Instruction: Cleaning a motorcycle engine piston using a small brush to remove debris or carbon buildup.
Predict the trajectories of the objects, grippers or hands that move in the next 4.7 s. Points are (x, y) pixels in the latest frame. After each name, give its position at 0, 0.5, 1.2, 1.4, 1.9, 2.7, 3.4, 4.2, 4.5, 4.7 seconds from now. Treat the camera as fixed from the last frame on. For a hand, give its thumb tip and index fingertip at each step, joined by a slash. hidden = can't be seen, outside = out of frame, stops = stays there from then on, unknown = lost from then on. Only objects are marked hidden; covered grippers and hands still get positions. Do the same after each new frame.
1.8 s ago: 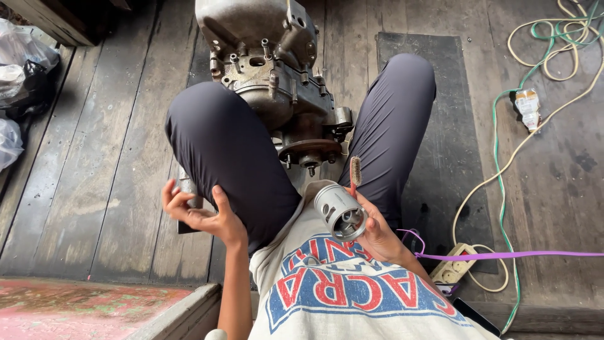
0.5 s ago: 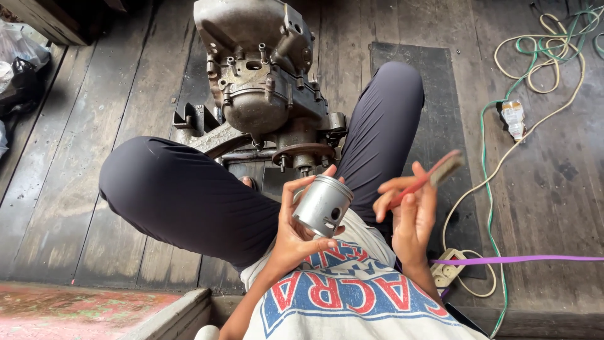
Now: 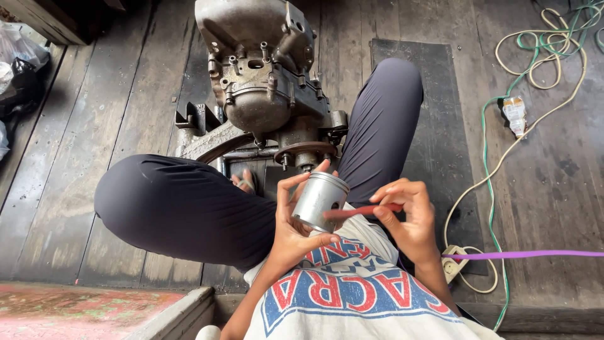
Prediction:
red toothbrush: (363, 212) (370, 204) (376, 208) (372, 223) (379, 203) (369, 222) (375, 208) (368, 216) (384, 192) (368, 211)
left hand: (339, 234)/(310, 175) (344, 235)/(310, 173) (349, 239)/(317, 177) (351, 238)/(319, 180) (349, 238)/(319, 179) (351, 236)/(320, 181) stops
right hand: (372, 208)/(387, 192) (380, 203)/(403, 202) (384, 204)/(404, 203) (379, 215)/(397, 212) (392, 197)/(408, 199) (379, 217)/(395, 214) (386, 202)/(403, 202) (376, 209)/(396, 209) (394, 192)/(410, 194) (377, 203)/(394, 201)

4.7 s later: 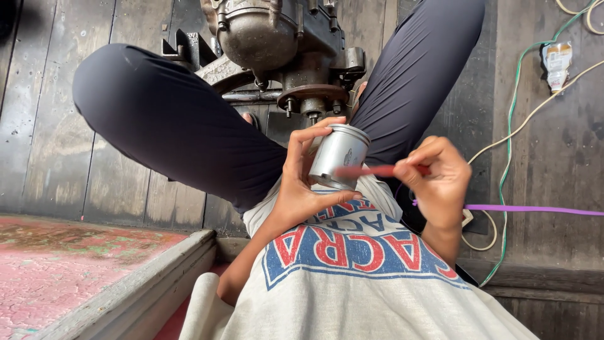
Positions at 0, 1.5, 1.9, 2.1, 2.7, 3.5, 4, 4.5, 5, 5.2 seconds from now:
red toothbrush: (381, 171) (376, 177) (383, 173) (398, 158) (383, 169) (395, 151) (395, 154) (391, 150) (376, 173) (397, 149)
right hand: (393, 163)/(412, 163) (388, 170)/(407, 170) (396, 165)/(414, 165) (415, 156)/(431, 160) (399, 161)/(414, 163) (410, 148)/(425, 152) (406, 157)/(414, 154) (400, 155)/(405, 152) (381, 174)/(390, 169) (403, 152)/(411, 150)

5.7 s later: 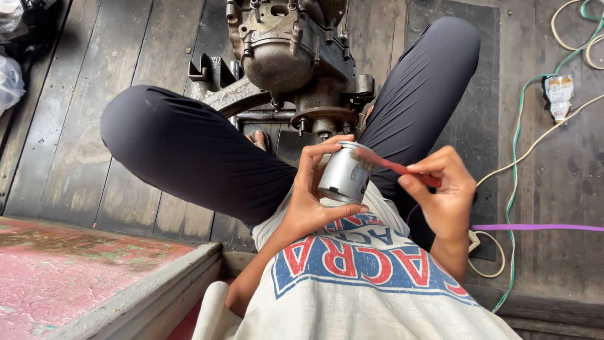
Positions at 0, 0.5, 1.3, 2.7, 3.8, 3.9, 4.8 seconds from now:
red toothbrush: (397, 168) (388, 190) (409, 170) (407, 174) (407, 174) (402, 182) (408, 167)
left hand: (371, 210)/(341, 149) (371, 208)/(342, 149) (368, 214)/(343, 151) (365, 214)/(332, 144) (368, 225)/(340, 145) (366, 227)/(338, 145) (370, 208)/(343, 146)
right hand: (400, 173)/(411, 168) (388, 193)/(402, 186) (409, 176)/(426, 171) (408, 183)/(426, 176) (408, 183)/(426, 176) (402, 190)/(421, 183) (410, 172)/(428, 168)

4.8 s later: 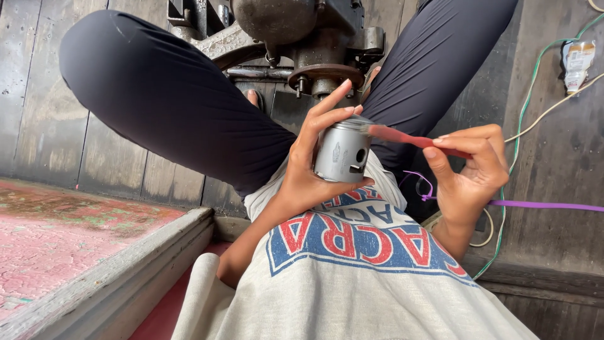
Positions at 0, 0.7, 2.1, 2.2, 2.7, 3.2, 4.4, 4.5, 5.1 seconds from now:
left hand: (375, 185)/(353, 113) (378, 194)/(366, 120) (376, 192)/(364, 123) (377, 193)/(363, 125) (377, 199)/(364, 129) (375, 199)/(359, 128) stops

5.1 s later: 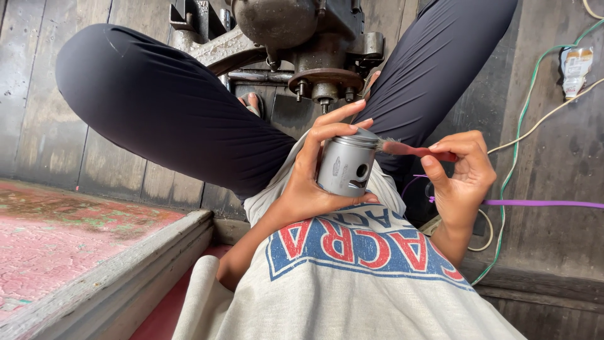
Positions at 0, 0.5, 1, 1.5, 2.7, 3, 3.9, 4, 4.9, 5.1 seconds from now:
silver metal piston: (347, 163) (347, 164) (348, 165) (346, 166) (345, 165) (344, 166) (337, 160) (338, 160) (338, 159) (338, 155)
red toothbrush: (420, 152) (419, 153) (418, 157) (416, 155) (399, 175) (398, 176) (394, 174) (396, 167) (400, 163) (396, 165)
left hand: (376, 204)/(355, 132) (377, 206)/(355, 133) (376, 206)/(356, 134) (376, 208)/(355, 131) (371, 211)/(344, 128) (367, 214)/(337, 131) (349, 214)/(325, 130) (351, 213)/(326, 129) (362, 208)/(327, 122) (362, 200)/(327, 116)
right hand: (421, 155)/(436, 150) (421, 159)/(433, 152) (423, 163)/(435, 156) (421, 160)/(432, 155) (403, 177)/(419, 169) (401, 179)/(417, 171) (396, 175)/(413, 167) (399, 169)/(413, 163) (403, 162)/(414, 156) (399, 164)/(411, 158)

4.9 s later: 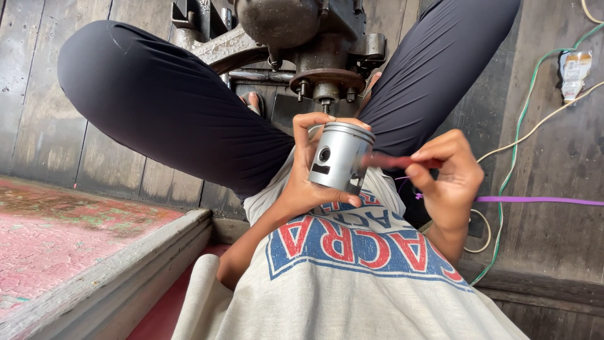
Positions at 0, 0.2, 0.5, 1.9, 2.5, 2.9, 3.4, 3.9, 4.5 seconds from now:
silver metal piston: (341, 158) (341, 154) (342, 146) (342, 150) (343, 149) (343, 149) (342, 149) (343, 152) (342, 155)
red toothbrush: (402, 162) (398, 165) (410, 145) (401, 159) (396, 162) (397, 163) (410, 146) (406, 149) (396, 169)
left hand: (364, 207)/(330, 120) (365, 199)/(329, 114) (362, 186)/(332, 105) (360, 199)/(339, 107) (362, 196)/(341, 106) (363, 196)/(340, 106) (359, 190)/(339, 105) (362, 197)/(340, 109) (363, 203)/(343, 113)
right hand: (405, 162)/(416, 155) (401, 163)/(412, 157) (415, 146)/(425, 141) (400, 166)/(418, 163) (399, 168)/(416, 170) (401, 170)/(419, 170) (408, 152)/(428, 154) (406, 158)/(425, 158) (399, 172)/(407, 164)

